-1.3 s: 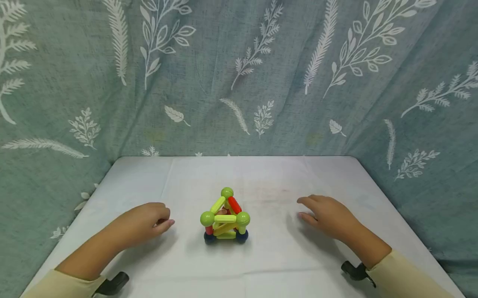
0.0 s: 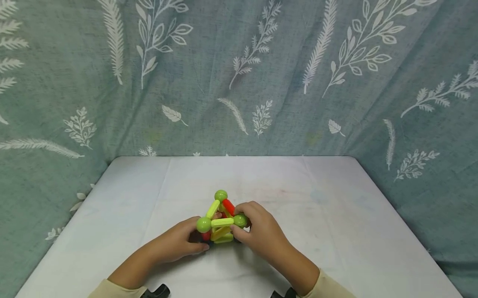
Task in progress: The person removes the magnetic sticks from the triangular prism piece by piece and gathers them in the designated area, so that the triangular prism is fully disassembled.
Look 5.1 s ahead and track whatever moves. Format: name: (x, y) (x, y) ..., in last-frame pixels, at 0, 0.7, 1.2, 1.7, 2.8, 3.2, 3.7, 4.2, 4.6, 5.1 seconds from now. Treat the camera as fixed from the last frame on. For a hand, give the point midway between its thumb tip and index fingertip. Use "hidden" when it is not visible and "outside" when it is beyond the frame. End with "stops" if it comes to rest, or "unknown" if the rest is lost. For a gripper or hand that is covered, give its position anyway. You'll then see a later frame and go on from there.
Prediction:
green magnetic ball: (240, 221) (241, 221) (243, 223) (247, 219) (273, 197) stops
right hand: (224, 221) (226, 221) (227, 224) (229, 219) (259, 196) (261, 196) (259, 197) (260, 195) (260, 192) (231, 223)

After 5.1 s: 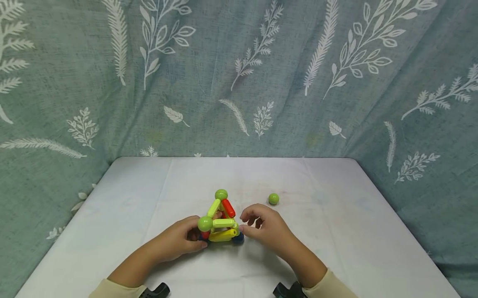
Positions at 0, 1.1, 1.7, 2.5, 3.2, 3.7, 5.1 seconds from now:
long yellow magnetic stick: (223, 235) (223, 238) (224, 239) (227, 241) (252, 229) (287, 209) (341, 199)
right hand: (232, 223) (221, 238) (222, 241) (227, 239) (252, 224) (284, 206) (339, 196)

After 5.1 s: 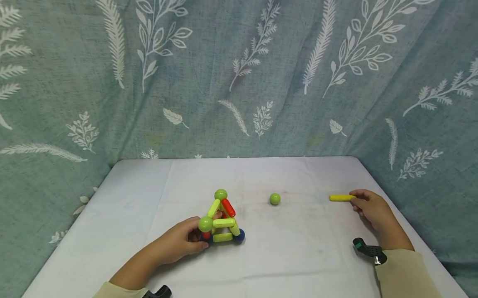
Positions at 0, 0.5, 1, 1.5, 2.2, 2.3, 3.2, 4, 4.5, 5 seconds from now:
short lime magnetic stick: (235, 229) (235, 229) (235, 229) (235, 229) (234, 230) (234, 229) (234, 229) (238, 223) (252, 215) (275, 201)
right hand: (341, 195) (342, 195) (331, 188) (267, 211) (227, 234) (225, 234) (224, 234) (227, 229) (243, 218) (268, 203)

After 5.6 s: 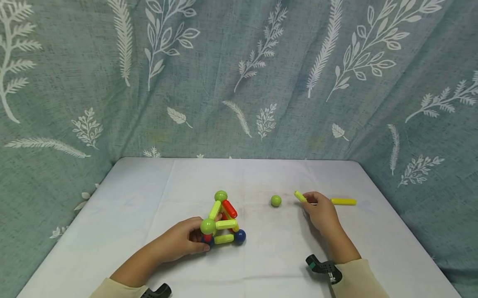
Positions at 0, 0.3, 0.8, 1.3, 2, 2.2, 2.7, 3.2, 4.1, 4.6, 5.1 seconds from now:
short red magnetic stick: (229, 209) (229, 209) (229, 209) (229, 209) (229, 209) (229, 209) (234, 205) (237, 204) (247, 208) (272, 205) (298, 205)
right hand: (292, 198) (295, 199) (296, 199) (299, 195) (233, 208) (225, 212) (229, 207) (229, 206) (241, 208) (265, 205) (291, 205)

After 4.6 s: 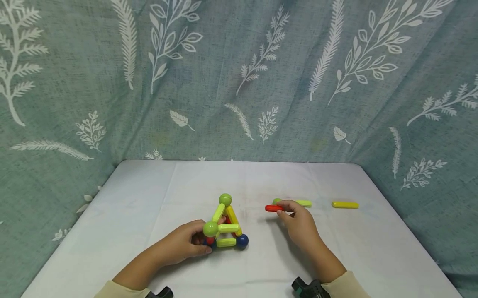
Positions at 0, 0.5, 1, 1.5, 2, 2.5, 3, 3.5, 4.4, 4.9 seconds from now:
short red magnetic stick: (274, 208) (300, 207) (306, 210) stops
short lime magnetic stick: (229, 228) (229, 228) (229, 228) (229, 228) (229, 228) (229, 228) (229, 227) (225, 230) (240, 231) (263, 224)
right hand: (267, 208) (293, 207) (302, 210) (302, 210) (282, 211) (247, 221) (223, 225) (220, 233) (233, 230) (256, 224)

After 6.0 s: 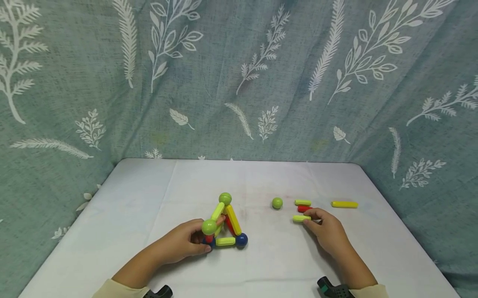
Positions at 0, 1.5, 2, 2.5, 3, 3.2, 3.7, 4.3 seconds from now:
right hand: (294, 217) (301, 216) (282, 216) (245, 231) (227, 228) (227, 229) (230, 226) (237, 218)

